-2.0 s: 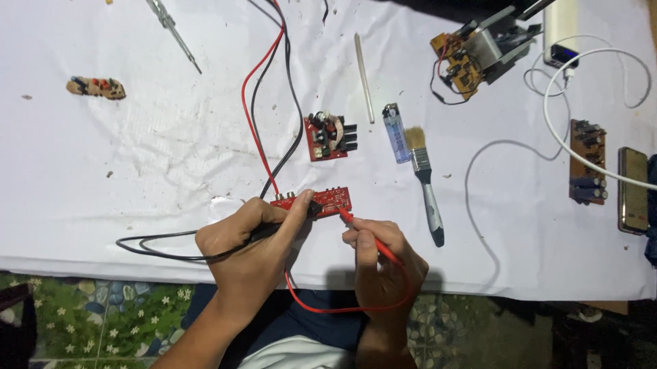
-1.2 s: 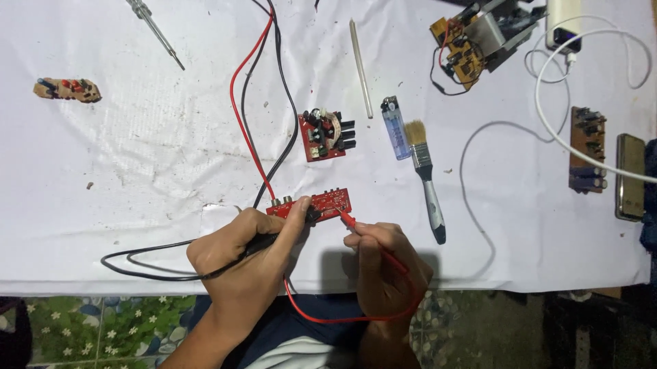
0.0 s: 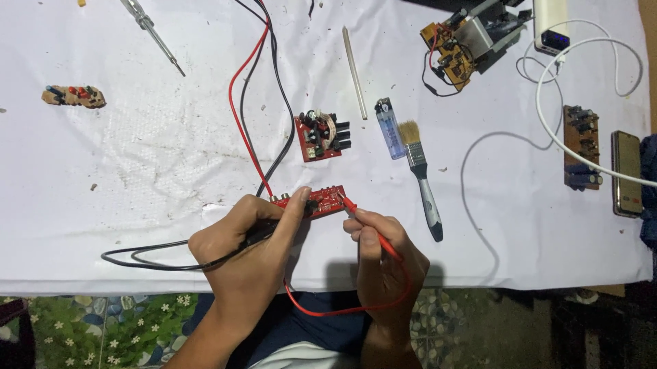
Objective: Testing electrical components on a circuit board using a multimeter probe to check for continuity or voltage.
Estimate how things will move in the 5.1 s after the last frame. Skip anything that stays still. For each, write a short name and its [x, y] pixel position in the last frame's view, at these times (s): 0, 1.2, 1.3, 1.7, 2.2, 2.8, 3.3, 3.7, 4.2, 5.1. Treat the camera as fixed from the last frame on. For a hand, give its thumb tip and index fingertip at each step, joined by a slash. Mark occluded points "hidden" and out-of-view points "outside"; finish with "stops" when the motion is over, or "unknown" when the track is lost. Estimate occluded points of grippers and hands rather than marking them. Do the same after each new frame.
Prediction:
red multimeter probe: [368, 223] [370, 241] [371, 241] [372, 237] [373, 233] [373, 233] [373, 233] [374, 233] [375, 227] [376, 226]
black multimeter probe: [273, 224] [275, 234] [277, 236] [287, 234] [298, 226] [306, 229] [306, 232] [305, 231] [308, 212] [311, 209]
long narrow red circuit board: [308, 204] [311, 209] [311, 207] [312, 205] [313, 202] [310, 200] [312, 203] [309, 196] [313, 190] [313, 190]
left hand: [301, 190]/[280, 227] [297, 200]/[278, 238] [300, 201]/[280, 241] [313, 202]/[294, 238] [324, 190]/[303, 230] [337, 191]/[313, 229] [335, 195]/[311, 237] [330, 194]/[308, 235] [331, 175]/[310, 217] [335, 170]/[310, 219]
right hand: [369, 231]/[359, 214] [376, 248]/[360, 238] [377, 248]/[363, 239] [379, 244]/[363, 232] [377, 244]/[365, 228] [379, 239]/[367, 228] [377, 240]/[366, 230] [379, 237]/[367, 229] [383, 234]/[369, 219] [380, 231]/[365, 219]

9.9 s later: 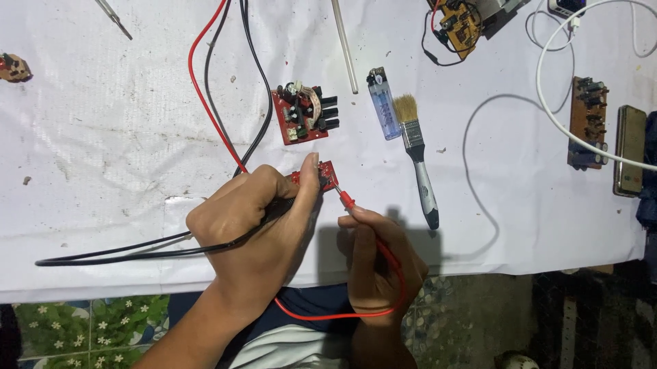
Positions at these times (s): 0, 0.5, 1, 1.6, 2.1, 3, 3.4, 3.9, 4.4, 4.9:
black multimeter probe: [284, 205] [279, 217] [276, 214] [279, 212] [275, 214] [264, 220] [266, 224] [267, 224] [269, 220] [271, 219]
left hand: [311, 157]/[283, 214] [306, 167]/[283, 223] [303, 165]/[275, 223] [305, 164]/[280, 220] [300, 164]/[278, 221] [293, 171]/[267, 229] [295, 172]/[268, 233] [296, 173]/[272, 230] [298, 168]/[274, 225] [298, 168]/[275, 225]
right hand: [372, 226]/[358, 214] [369, 227]/[356, 215] [367, 228]/[356, 214] [365, 229]/[354, 216] [367, 228]/[355, 215] [362, 229]/[349, 215] [359, 233]/[348, 216] [358, 235]/[345, 217] [362, 236]/[349, 215] [360, 232]/[346, 215]

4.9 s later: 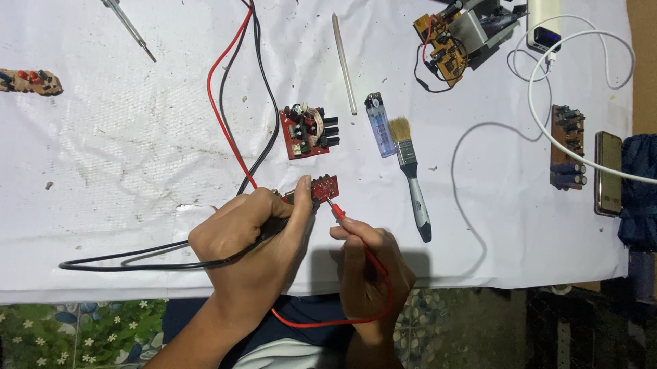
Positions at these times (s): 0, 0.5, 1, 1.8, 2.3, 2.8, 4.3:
red multimeter probe: [354, 232] [353, 231] [355, 228] [350, 219] stops

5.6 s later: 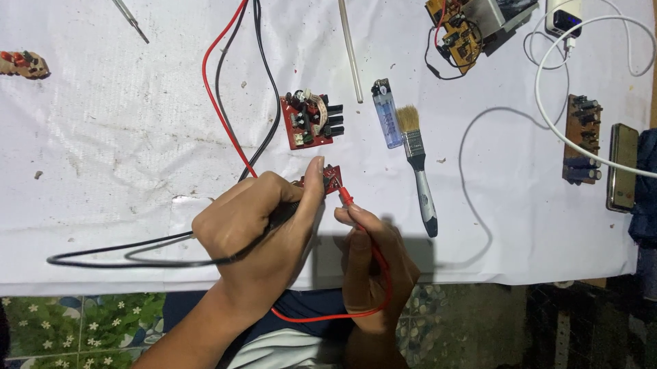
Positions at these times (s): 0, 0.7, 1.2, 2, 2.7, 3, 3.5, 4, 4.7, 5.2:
red multimeter probe: [357, 216] [348, 233] [325, 265] [314, 248] [301, 247] [300, 245] [293, 240] [294, 238] [299, 237] [304, 232]
black multimeter probe: [287, 210] [200, 247] [189, 257] [199, 256] [191, 259] [191, 257] [191, 254] stops
left hand: [318, 161]/[295, 212] [226, 191]/[216, 240] [200, 203]/[198, 248] [204, 209]/[204, 259] [195, 212]/[200, 264] [193, 209]/[199, 262] [196, 207]/[201, 257] [209, 209]/[205, 251] [196, 202]/[199, 255] [209, 203]/[207, 252]
right hand: [364, 232]/[352, 212] [350, 245]/[340, 230] [323, 267]/[308, 254] [319, 257]/[305, 239] [304, 264]/[292, 241] [304, 260]/[293, 238] [296, 257]/[284, 235] [295, 252]/[288, 232] [299, 251]/[294, 230] [304, 245]/[298, 229]

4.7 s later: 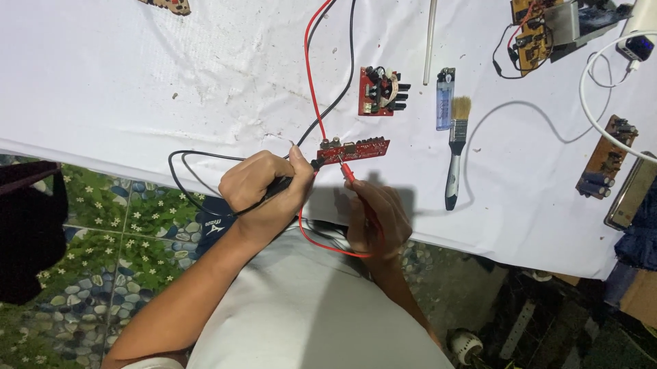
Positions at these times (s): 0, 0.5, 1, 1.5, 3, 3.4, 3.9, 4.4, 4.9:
black multimeter probe: [284, 181] [287, 182] [291, 178] stops
left hand: [292, 147]/[288, 185] [302, 150]/[294, 185] [307, 145]/[299, 178] [313, 144]/[305, 177] [315, 142]/[306, 173] [317, 141]/[308, 173] [316, 144]/[307, 174] stops

